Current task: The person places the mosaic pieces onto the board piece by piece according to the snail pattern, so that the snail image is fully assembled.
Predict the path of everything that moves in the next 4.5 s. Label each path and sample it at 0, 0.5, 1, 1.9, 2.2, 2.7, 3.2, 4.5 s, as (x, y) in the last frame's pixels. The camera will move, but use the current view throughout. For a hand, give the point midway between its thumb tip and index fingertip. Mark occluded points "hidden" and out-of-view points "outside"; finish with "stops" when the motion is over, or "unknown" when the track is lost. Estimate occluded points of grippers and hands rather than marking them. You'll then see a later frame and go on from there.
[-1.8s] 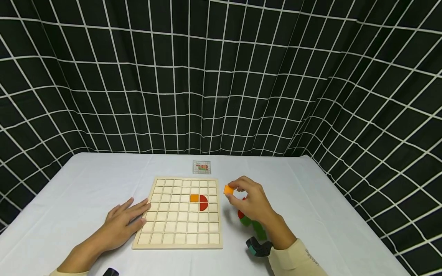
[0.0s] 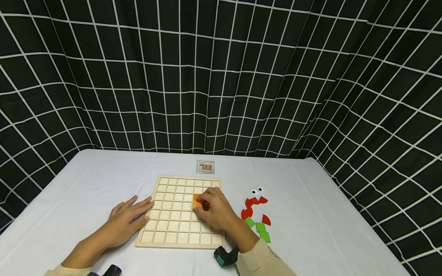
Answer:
right hand: (200, 205) (200, 206) (200, 206) (199, 206) (201, 203) (226, 187) (256, 184) (267, 201)

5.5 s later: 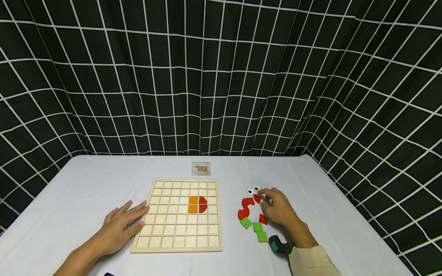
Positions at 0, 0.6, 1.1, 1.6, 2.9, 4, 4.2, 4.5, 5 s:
red quarter-circle tile: (257, 199) (256, 200) (257, 201) (256, 197) (193, 191) (184, 198) stops
right hand: (264, 199) (261, 200) (260, 203) (260, 198) (197, 192) (188, 197) stops

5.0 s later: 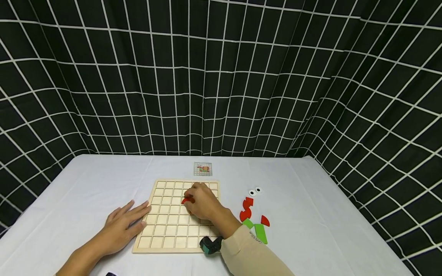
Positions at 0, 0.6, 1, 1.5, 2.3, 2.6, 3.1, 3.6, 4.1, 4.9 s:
red quarter-circle tile: (265, 221) (265, 221) (265, 221) (265, 221) (265, 221) (265, 221) (266, 219) (268, 216) (263, 208) (255, 206)
right hand: (190, 200) (199, 194) (228, 191) (264, 197) (269, 216) (268, 223) (267, 222) (269, 218) (264, 210) (255, 207)

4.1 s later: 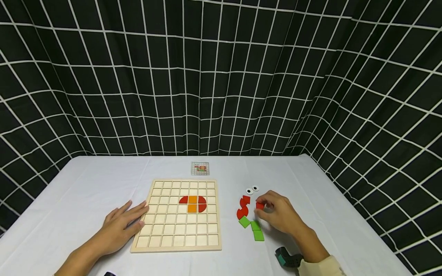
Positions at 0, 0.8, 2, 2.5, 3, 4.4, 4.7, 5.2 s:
red quarter-circle tile: (260, 205) (252, 204) (260, 208) (254, 202) (229, 197) (182, 204) stops
right hand: (260, 208) (251, 204) (264, 211) (258, 204) (232, 200) (186, 208) stops

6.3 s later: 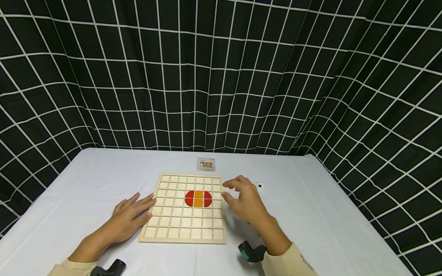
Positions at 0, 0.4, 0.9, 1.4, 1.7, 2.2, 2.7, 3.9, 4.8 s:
green square tile: (249, 218) (249, 218) (249, 218) (249, 218) (248, 217) (244, 209) (219, 200) (198, 207) (197, 211)
right hand: (226, 191) (249, 194) (257, 207) (254, 220) (254, 222) (250, 213) (225, 202) (203, 209) (203, 212)

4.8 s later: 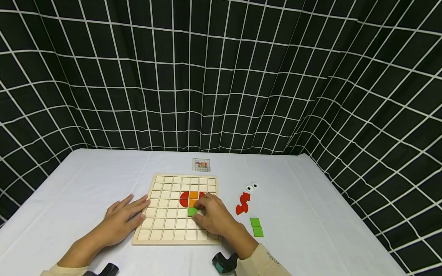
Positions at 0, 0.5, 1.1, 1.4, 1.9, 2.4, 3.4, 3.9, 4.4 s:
red quarter-circle tile: (245, 208) (245, 208) hidden hidden hidden (245, 207) (247, 207) (248, 205) (233, 202)
right hand: (199, 213) (198, 214) (212, 201) (226, 198) (244, 200) (249, 208) (250, 209) (249, 206) (234, 204)

